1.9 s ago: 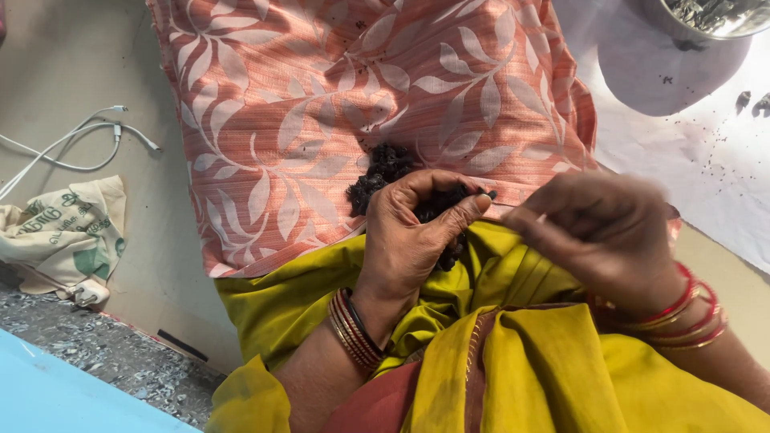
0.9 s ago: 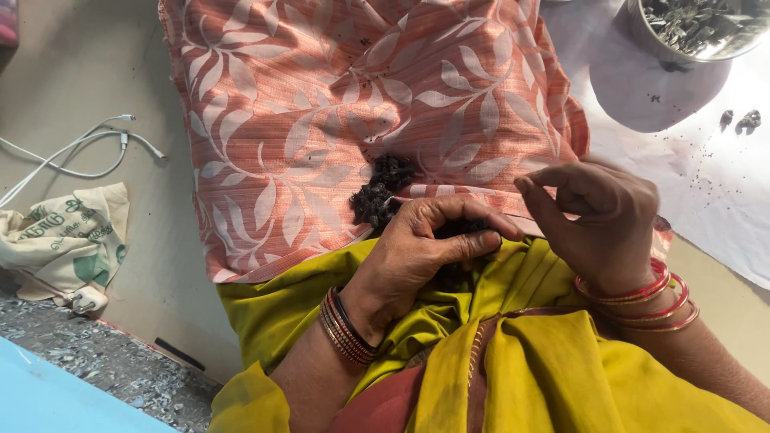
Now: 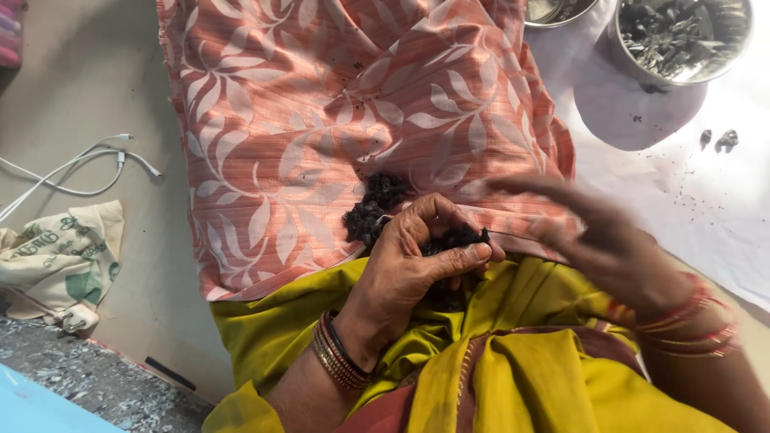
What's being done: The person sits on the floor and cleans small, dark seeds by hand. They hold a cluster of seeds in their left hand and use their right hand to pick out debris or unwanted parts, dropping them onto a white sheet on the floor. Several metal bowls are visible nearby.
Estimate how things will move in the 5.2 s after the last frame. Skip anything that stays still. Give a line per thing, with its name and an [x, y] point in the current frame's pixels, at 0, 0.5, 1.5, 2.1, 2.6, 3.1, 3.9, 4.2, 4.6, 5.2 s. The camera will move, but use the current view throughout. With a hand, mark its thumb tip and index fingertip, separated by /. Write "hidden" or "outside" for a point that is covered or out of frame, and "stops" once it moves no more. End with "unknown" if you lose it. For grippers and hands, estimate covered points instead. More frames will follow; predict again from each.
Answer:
left hand: [481, 250]/[470, 234] [473, 246]/[462, 227] [470, 234]/[475, 216] [492, 261]/[492, 246] [491, 263]/[475, 238] [478, 248]/[462, 226] [468, 245]/[474, 226] [476, 250]/[478, 233] [489, 267]/[493, 252] [490, 258]/[478, 239]
right hand: [527, 232]/[508, 196] [577, 242]/[534, 259] [547, 223]/[494, 225] [696, 151]/[710, 169] [542, 242]/[518, 229] [614, 258]/[570, 277] [532, 266]/[490, 238] [584, 178]/[564, 198] [659, 168]/[667, 186] [607, 266]/[578, 264]

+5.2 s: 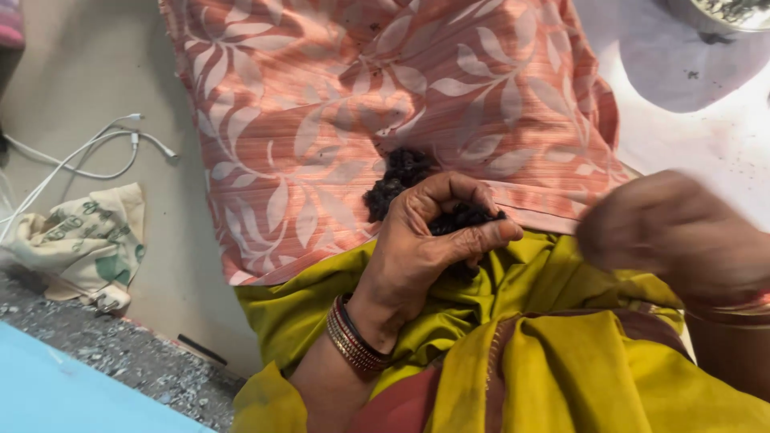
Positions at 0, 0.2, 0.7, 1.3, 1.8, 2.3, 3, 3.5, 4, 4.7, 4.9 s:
strung cluster of dark seeds: [452, 221] [455, 220] [450, 211] [448, 202] [444, 213] [465, 219] [450, 204] [456, 202] [460, 201] [438, 214] [439, 213]
small dark seed pod: outside outside outside outside outside outside outside outside [706, 115] [408, 251] [383, 262]
left hand: [505, 233]/[493, 212] [503, 227]/[498, 206] [493, 212]/[501, 194] [477, 201]/[484, 186] [493, 228]/[492, 209] [514, 235]/[513, 223] [483, 214]/[482, 204] [487, 212]/[486, 201] [502, 212]/[499, 209] [487, 223]/[496, 201] [490, 221]/[496, 203]
right hand: [634, 237]/[601, 235] [607, 213]/[563, 223] [571, 221]/[510, 153] [560, 214]/[509, 196] [686, 125]/[690, 137] [724, 140]/[701, 153] outside outside outside [511, 211]/[498, 175] [522, 191]/[510, 171]

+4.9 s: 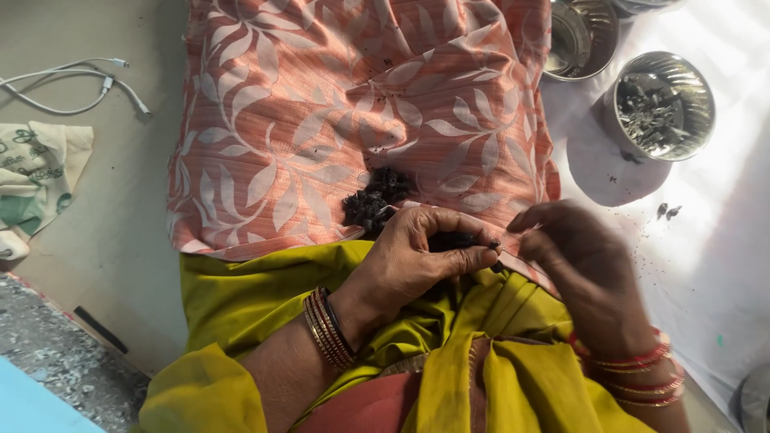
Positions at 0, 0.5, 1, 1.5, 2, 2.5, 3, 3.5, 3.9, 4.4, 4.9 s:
strung cluster of dark seeds: [443, 242] [445, 230] [442, 238] [444, 240] [451, 249] [441, 240] [447, 231] [446, 235] [444, 220] [446, 222] [446, 230]
small dark seed pod: [493, 245] [510, 247] [498, 252] [495, 253] [494, 242] [493, 230] [505, 223] [515, 229] hidden hidden hidden
left hand: [494, 260]/[498, 246] [487, 242]/[494, 234] [484, 252]/[485, 240] [486, 250]/[485, 241] [491, 267]/[496, 264] [485, 256]/[491, 234] [482, 242]/[486, 233] [484, 244]/[491, 235] [463, 221]/[474, 213] [474, 229]/[482, 219] [485, 242]/[478, 227]
right hand: [524, 241]/[513, 222] [534, 248]/[524, 246] [512, 244]/[510, 246] [510, 245]/[512, 251] [502, 251]/[508, 256] [514, 238]/[529, 246] [586, 263]/[534, 271] [605, 276]/[510, 185] [530, 290]/[482, 228] [642, 217]/[647, 254] [566, 234]/[537, 211]

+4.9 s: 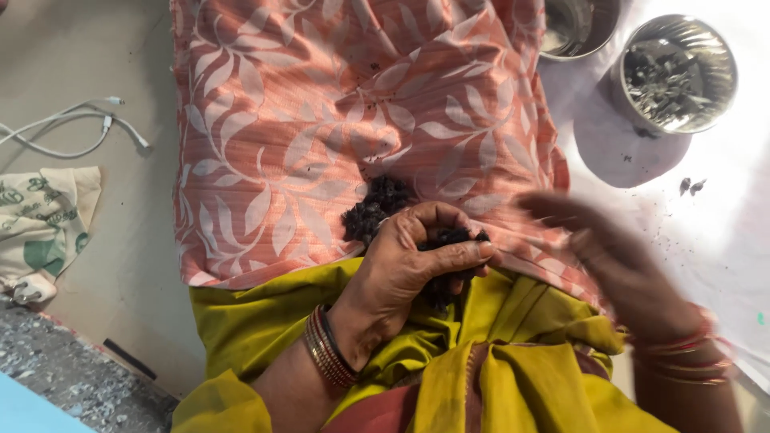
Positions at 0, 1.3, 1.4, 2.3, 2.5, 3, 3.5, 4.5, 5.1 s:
strung cluster of dark seeds: [438, 241] [443, 243] [440, 237] [446, 243] [440, 261] [439, 234] [459, 288] [451, 258] [439, 285]
left hand: [477, 250]/[470, 234] [477, 251]/[484, 239] [472, 241]/[480, 231] [480, 247]/[488, 239] [463, 226]/[470, 218] [477, 239]/[485, 225] [513, 315]/[522, 304] [483, 275]/[491, 256] [468, 249]/[476, 239]
right hand: [564, 231]/[534, 208] [577, 281]/[490, 190] [527, 318]/[478, 210] [538, 268]/[496, 187] [527, 297]/[480, 221] [590, 218]/[510, 219] [673, 215]/[657, 234] [736, 286]/[633, 258] [513, 346]/[488, 243]

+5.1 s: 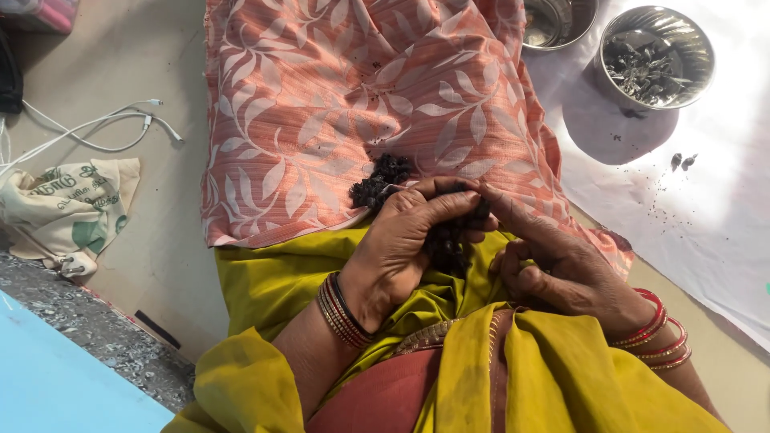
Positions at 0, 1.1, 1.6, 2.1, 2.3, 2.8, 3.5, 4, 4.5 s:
strung cluster of dark seeds: [443, 235] [461, 213] [468, 220] [475, 226] [468, 219] [470, 213] [451, 216] [444, 209] [454, 214]
small dark seed pod: [688, 162] [688, 162] [688, 162] [691, 168] [674, 171] [560, 189] [528, 198] [498, 207] [504, 211]
left hand: [468, 196]/[475, 190] [499, 226]/[506, 218] [516, 240]/[514, 229] [517, 250]/[514, 243] [510, 242]/[506, 238] [520, 224]/[519, 214] [499, 224]/[505, 216] [489, 217]/[494, 206] [495, 228]/[498, 214]
right hand: [514, 282]/[487, 197] [663, 208]/[661, 203] [685, 247]/[672, 245] [676, 178]/[682, 170] [677, 181]/[684, 177] [566, 216]/[566, 183] [544, 202]/[513, 192] [558, 209]/[543, 217] [558, 208]/[537, 184]

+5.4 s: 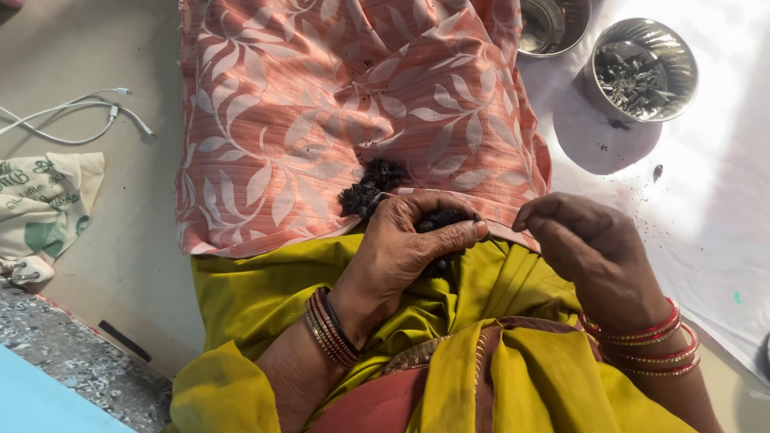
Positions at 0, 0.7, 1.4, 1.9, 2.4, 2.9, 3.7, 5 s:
strung cluster of dark seeds: [433, 221] [430, 222] [438, 220] [450, 237] [457, 254] [430, 214] [452, 237] [434, 221]
left hand: [481, 232]/[486, 224] [478, 226]/[474, 216] [460, 224]/[464, 213] [478, 252]/[488, 243] [493, 267]/[499, 263] [475, 213]/[475, 204] [493, 254]/[502, 236] [471, 227]/[475, 210]
right hand: [537, 230]/[519, 233] [501, 255]/[492, 255] [498, 248]/[495, 241] [501, 225]/[498, 220] [500, 231]/[496, 224] [513, 219]/[512, 215] [516, 218]/[512, 215] [521, 306]/[479, 204]

